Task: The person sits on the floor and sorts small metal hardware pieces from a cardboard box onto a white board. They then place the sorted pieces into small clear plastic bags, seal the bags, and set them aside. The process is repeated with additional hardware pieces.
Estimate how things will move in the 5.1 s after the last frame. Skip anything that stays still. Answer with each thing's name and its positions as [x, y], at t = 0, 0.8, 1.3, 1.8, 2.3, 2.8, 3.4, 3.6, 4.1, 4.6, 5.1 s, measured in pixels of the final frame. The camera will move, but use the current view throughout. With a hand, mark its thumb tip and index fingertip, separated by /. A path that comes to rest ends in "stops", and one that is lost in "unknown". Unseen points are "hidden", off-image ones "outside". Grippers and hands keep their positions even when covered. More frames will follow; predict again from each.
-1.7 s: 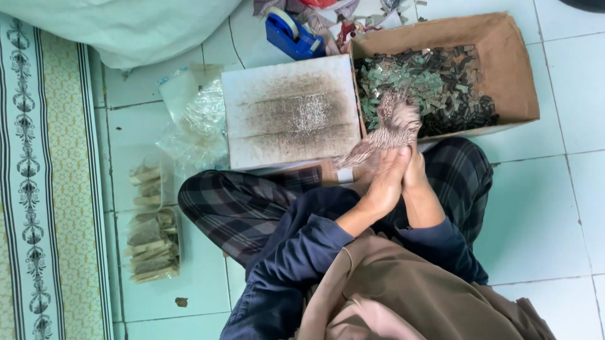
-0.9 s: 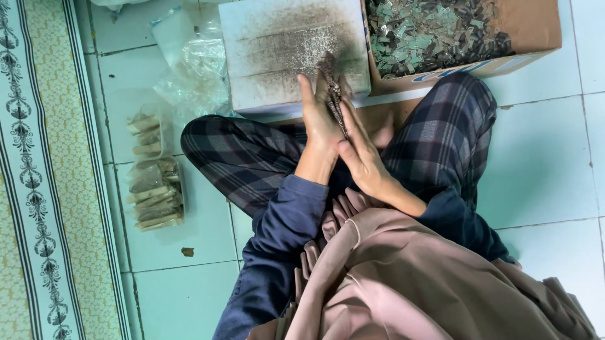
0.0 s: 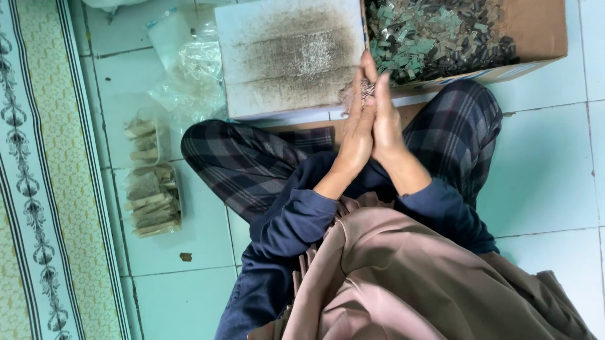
brown patterned cloth: [363, 92] [359, 16] outside outside stops
left hand: [373, 97]/[360, 67] [353, 13]/[358, 9] unknown
right hand: [355, 114]/[349, 105] [358, 22]/[363, 28] [403, 2]/outside [452, 5]/outside [420, 32]/[426, 18] [412, 49]/[408, 42] [403, 20]/[405, 2] [404, 25]/[402, 19] [395, 36]/[398, 28] [401, 35]/[403, 32] [408, 18]/[406, 7]

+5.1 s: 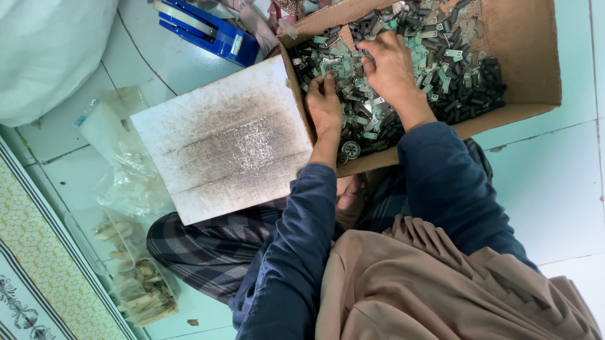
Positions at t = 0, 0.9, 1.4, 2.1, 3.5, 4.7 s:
tapered flat metal plate: hidden [321, 77] [306, 96] [207, 124] stops
tapered flat metal plate: hidden hidden [329, 70] [216, 118] stops
left hand: [329, 76]/[332, 77] [326, 82]/[327, 73] [308, 106]/[305, 88] [209, 133]/[199, 118] [374, 98]/[358, 63] [372, 95]/[366, 68]
right hand: [361, 64]/[357, 50] [351, 76]/[354, 70] [331, 86]/[328, 73] [223, 130]/[209, 117] [378, 82]/[367, 55] [392, 89]/[382, 66]

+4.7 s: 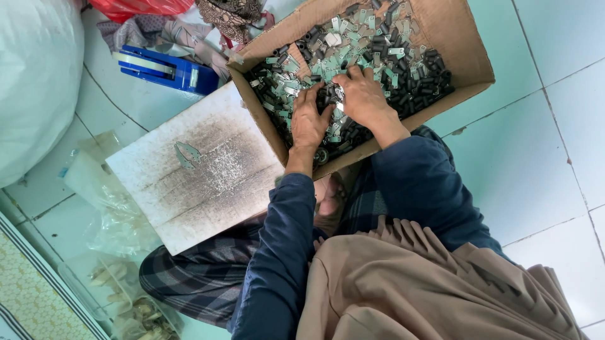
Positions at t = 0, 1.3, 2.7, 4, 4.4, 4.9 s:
left hand: [332, 107]/[321, 84] [329, 106]/[320, 86] [324, 108]/[319, 90] [294, 94]/[298, 82] [302, 96]/[308, 84] [311, 96]/[316, 85]
right hand: [348, 98]/[335, 79] [358, 93]/[344, 96] [352, 100]/[339, 97] [358, 61]/[364, 52] [342, 85]/[343, 75] [344, 98]/[347, 92]

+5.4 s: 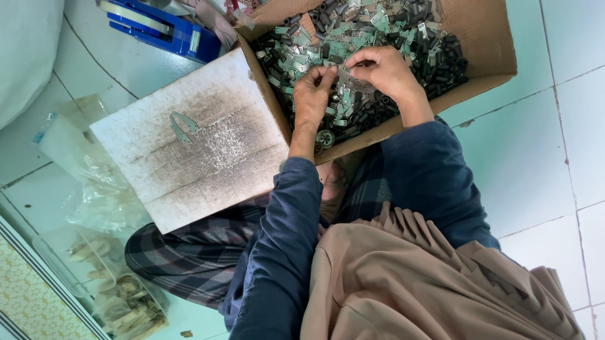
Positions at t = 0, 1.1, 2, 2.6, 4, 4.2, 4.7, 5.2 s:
tapered flat metal plate: [334, 72] [326, 66] [190, 114] [196, 118] stops
tapered flat metal plate: [347, 69] [381, 48] [200, 108] [205, 111] stops
left hand: [335, 68]/[337, 75] [327, 79]/[326, 57] [193, 120]/[182, 106] [260, 95]/[257, 78] [312, 88]/[313, 67] [322, 95]/[334, 79] [329, 77]/[326, 52] [319, 69]/[316, 64]
right hand: [353, 69]/[347, 65] [378, 61]/[382, 40] [205, 114]/[193, 103] [271, 85]/[261, 73] [382, 43]/[374, 29] [389, 38]/[379, 25] [367, 48]/[356, 45] [339, 86]/[330, 60]

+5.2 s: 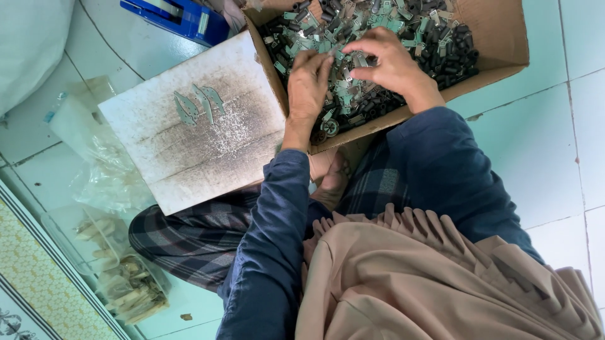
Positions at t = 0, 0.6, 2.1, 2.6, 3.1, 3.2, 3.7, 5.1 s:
tapered flat metal plate: hidden [301, 42] [304, 40] [311, 41] [319, 44] [313, 46] [233, 115] [234, 117]
tapered flat metal plate: hidden hidden hidden hidden [342, 72] [340, 67] [267, 88] [235, 97]
left hand: [330, 60]/[327, 55] [306, 51]/[308, 40] [312, 53]/[312, 39] [317, 54]/[317, 41] [320, 56]/[319, 40] [314, 59]/[314, 44] [235, 123]/[232, 115] [313, 102]/[321, 87]
right hand: [350, 77]/[342, 51] [352, 83]/[345, 66] [376, 82]/[375, 76] [340, 93]/[336, 78] [345, 77]/[341, 74] [343, 72]/[341, 68] [275, 98]/[262, 87] [328, 109]/[329, 88]

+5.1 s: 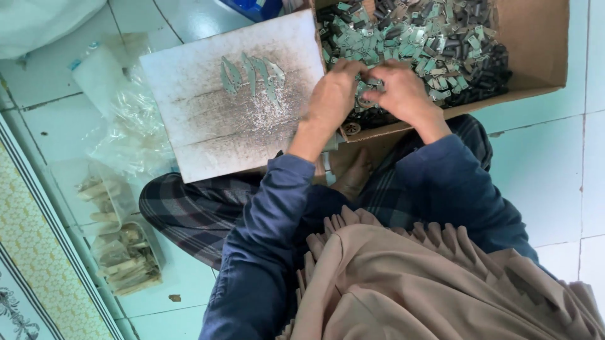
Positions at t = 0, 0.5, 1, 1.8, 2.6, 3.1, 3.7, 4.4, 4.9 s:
tapered flat metal plate: hidden hidden hidden hidden hidden hidden [354, 32] [363, 55] [368, 62]
left hand: [349, 88]/[361, 74] [346, 92]/[356, 81] [349, 106]/[366, 87] [394, 112]/[397, 97] [367, 101]/[343, 66] [360, 90]/[365, 79] [349, 69]/[351, 71] [374, 93]/[374, 83] [352, 113]/[355, 102]
right hand: [363, 97]/[366, 77] [416, 92]/[417, 87] [444, 72]/[449, 64] [360, 66]/[355, 46] [388, 49]/[385, 33] [366, 56]/[366, 43] [350, 44]/[354, 38] [366, 63]/[367, 58] [373, 75]/[373, 64]

